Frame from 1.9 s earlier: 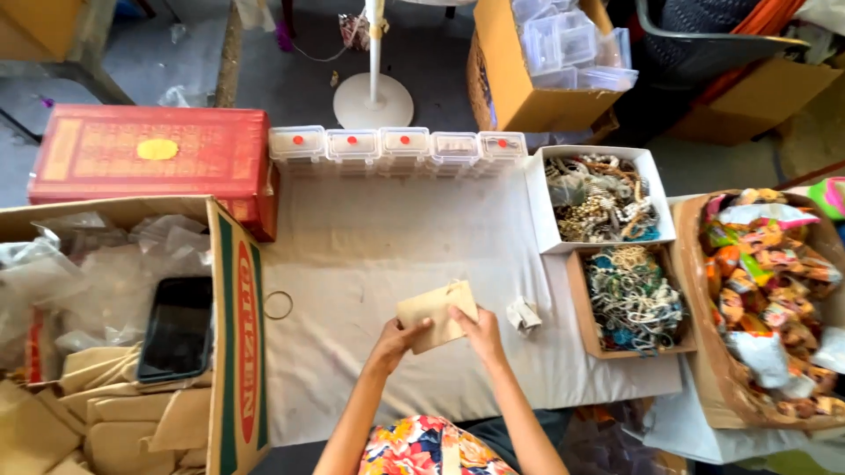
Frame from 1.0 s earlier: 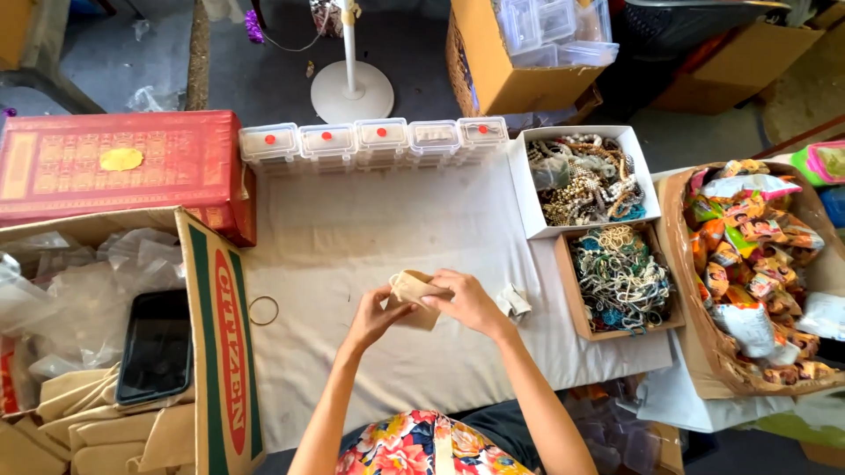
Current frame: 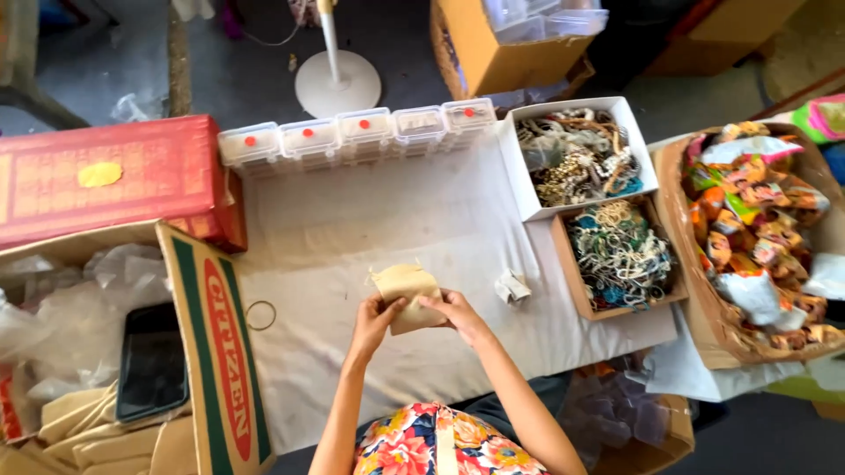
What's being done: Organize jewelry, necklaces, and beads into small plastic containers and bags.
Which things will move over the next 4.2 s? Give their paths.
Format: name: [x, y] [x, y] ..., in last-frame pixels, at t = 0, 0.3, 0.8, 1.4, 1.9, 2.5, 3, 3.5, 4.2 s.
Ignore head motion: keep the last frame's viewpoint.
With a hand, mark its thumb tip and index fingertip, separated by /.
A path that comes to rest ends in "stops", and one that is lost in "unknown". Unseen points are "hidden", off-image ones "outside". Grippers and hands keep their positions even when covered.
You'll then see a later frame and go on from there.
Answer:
tan fabric pouch: [409, 297] [412, 292] [418, 290] [412, 287] [403, 301] [419, 306] [414, 299] [407, 291] [416, 276]
left hand: [405, 298]/[408, 292] [410, 300]/[408, 291] [420, 316]/[416, 300] [415, 301]/[411, 299] [396, 299]/[398, 295] [403, 299]/[414, 292] [402, 302]/[403, 290] [393, 295]/[390, 285] [394, 285]/[393, 268]
right hand: [424, 299]/[421, 292] [425, 301]/[422, 288] [434, 293]/[427, 287] [436, 287]/[428, 285] [416, 296]/[413, 288] [439, 297]/[430, 294] [433, 282]/[423, 285] [418, 294]/[415, 282] [418, 275]/[431, 253]

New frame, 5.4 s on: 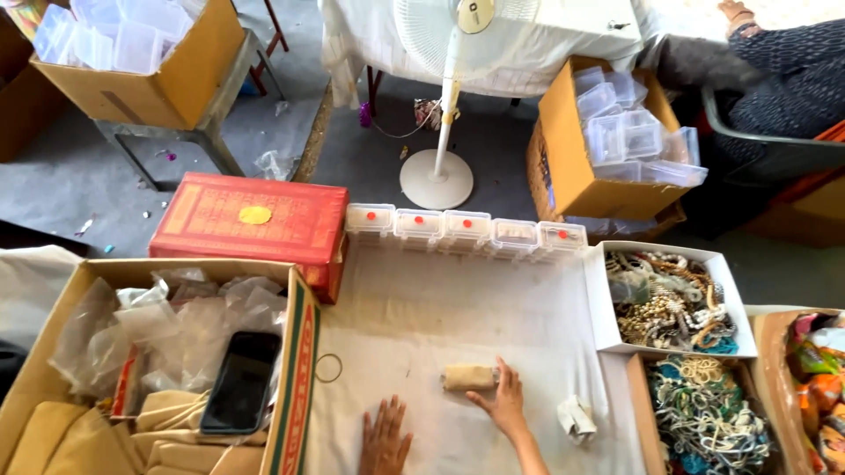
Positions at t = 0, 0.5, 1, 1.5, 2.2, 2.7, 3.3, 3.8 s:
tan fabric pouch: [469, 377] [467, 368] [467, 368] [467, 368] [464, 367] [458, 389] [461, 376] [476, 361]
left hand: [410, 429]/[398, 398] [407, 429]/[395, 399] [408, 425]/[394, 396] [410, 423]/[397, 396] [389, 437]/[379, 417] [426, 408]/[419, 394] [422, 417]/[412, 407] [399, 421]/[397, 416]
right hand: [467, 392]/[501, 353] [469, 399]/[499, 352] [539, 386]/[531, 384] [520, 387]/[529, 383] [475, 381]/[463, 358] [460, 391]/[455, 376] [468, 394]/[465, 372] [488, 375]/[478, 362]

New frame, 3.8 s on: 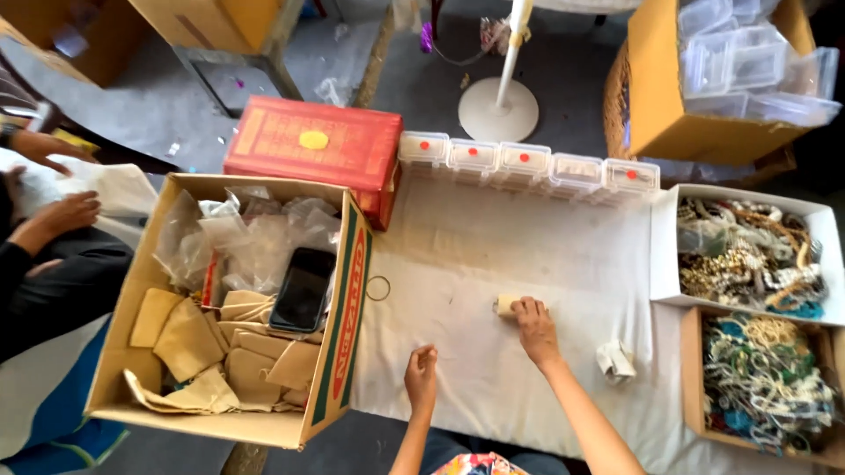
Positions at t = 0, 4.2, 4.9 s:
crumpled white wiping cloth: [615, 359] [471, 352] [483, 331]
small clear plastic container: hidden [646, 449] [502, 333]
left hand: [432, 353]/[432, 349] [476, 364]/[481, 349] [481, 340]/[461, 314]
right hand: [523, 320]/[513, 306] [662, 419]/[642, 409] [505, 341]/[501, 329]

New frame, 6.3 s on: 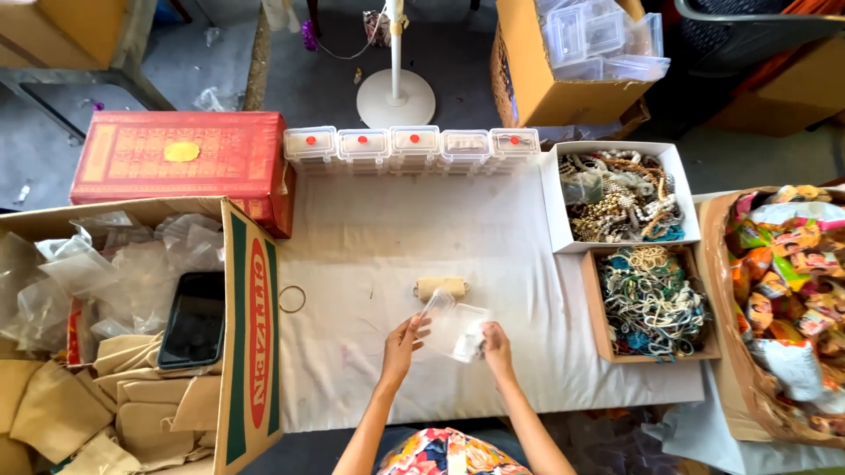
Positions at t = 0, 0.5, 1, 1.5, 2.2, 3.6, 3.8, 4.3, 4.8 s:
tan fabric pouch: [441, 288] [446, 290] [436, 328] [374, 322] [379, 316] stops
crumpled white wiping cloth: [470, 342] [529, 362] [509, 351] [467, 333] [496, 313] [438, 316] [454, 305] [462, 297] [436, 312]
small clear plastic container: [450, 325] [513, 343] [493, 330] [452, 313] [455, 310] [447, 314] [448, 310] stops
left hand: [415, 319]/[424, 315] [437, 286]/[440, 275] [435, 331]/[425, 323] [376, 328]/[357, 320] [444, 324]/[441, 300] [444, 331]/[429, 299] stops
right hand: [486, 326]/[478, 328] [541, 347]/[529, 347] [524, 336]/[511, 334] [476, 312]/[469, 315] [488, 330]/[493, 318] [451, 322]/[441, 313] [462, 312]/[451, 311] [461, 303]/[455, 295] [447, 320]/[436, 304]

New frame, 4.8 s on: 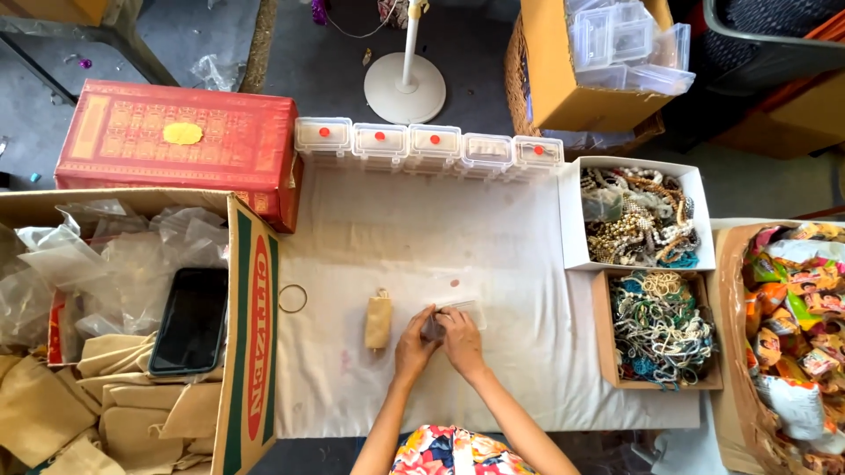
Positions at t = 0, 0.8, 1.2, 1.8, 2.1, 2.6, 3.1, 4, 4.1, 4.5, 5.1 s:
crumpled white wiping cloth: [437, 322] [461, 306] [456, 314] [459, 312] [446, 324] [443, 322] [466, 316] [445, 322] stops
right hand: [448, 332]/[438, 314] [464, 318]/[459, 307] [454, 323]/[458, 311] [457, 320]/[456, 309] [456, 331]/[447, 317] [451, 330]/[444, 321] [465, 324]/[467, 311] [443, 324]/[441, 312] [446, 328]/[440, 316] [459, 329]/[452, 329] [446, 325]/[448, 313]

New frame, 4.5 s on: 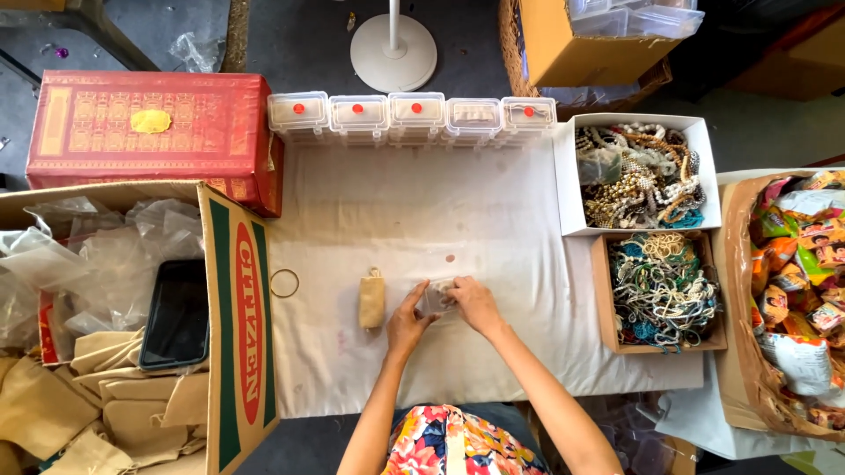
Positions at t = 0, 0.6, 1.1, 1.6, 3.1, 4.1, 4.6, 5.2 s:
crumpled white wiping cloth: [445, 292] [442, 294] [458, 292] [464, 290] [457, 287] [435, 291] [439, 294] [459, 288]
right hand: [452, 302]/[445, 302] [438, 299]/[440, 287] [451, 295]/[460, 288] [453, 294]/[456, 285] [461, 290]/[463, 283] [439, 299]/[431, 291] [445, 305]/[437, 304] [459, 294]/[464, 283]

